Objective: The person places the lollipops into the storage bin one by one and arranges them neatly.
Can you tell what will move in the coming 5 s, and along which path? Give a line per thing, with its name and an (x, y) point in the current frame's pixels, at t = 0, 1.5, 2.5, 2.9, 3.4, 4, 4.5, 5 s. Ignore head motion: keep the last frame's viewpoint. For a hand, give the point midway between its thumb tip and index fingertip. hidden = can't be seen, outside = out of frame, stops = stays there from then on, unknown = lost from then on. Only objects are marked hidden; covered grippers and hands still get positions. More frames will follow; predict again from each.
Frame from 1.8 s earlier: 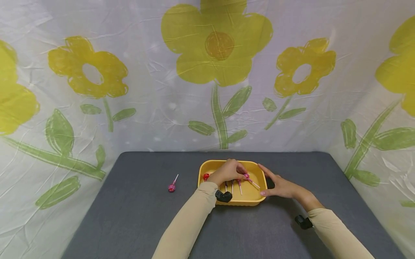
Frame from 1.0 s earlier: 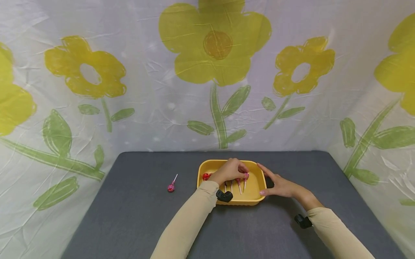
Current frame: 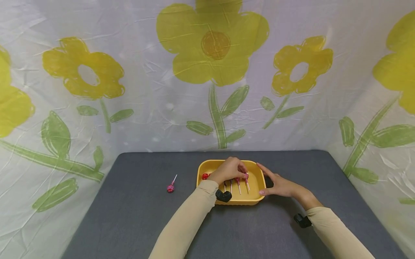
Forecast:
left hand: (244, 175) (243, 172) (188, 165) (174, 186) (169, 187) stops

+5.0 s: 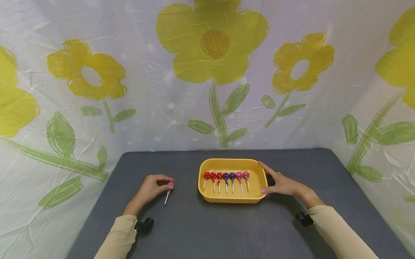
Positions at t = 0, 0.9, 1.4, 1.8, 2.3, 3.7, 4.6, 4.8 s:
pink lollipop: (171, 187) (199, 163) (215, 161) (226, 160) (233, 158) (252, 171) (252, 175) (252, 176)
left hand: (171, 184) (198, 161) (214, 157) (225, 158) (233, 156) (249, 168) (251, 173) (250, 173)

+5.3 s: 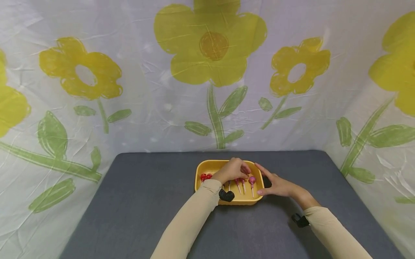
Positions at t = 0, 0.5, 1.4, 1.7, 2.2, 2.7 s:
left hand: (246, 175) (245, 175) (245, 175) (247, 175) (230, 162) (189, 159)

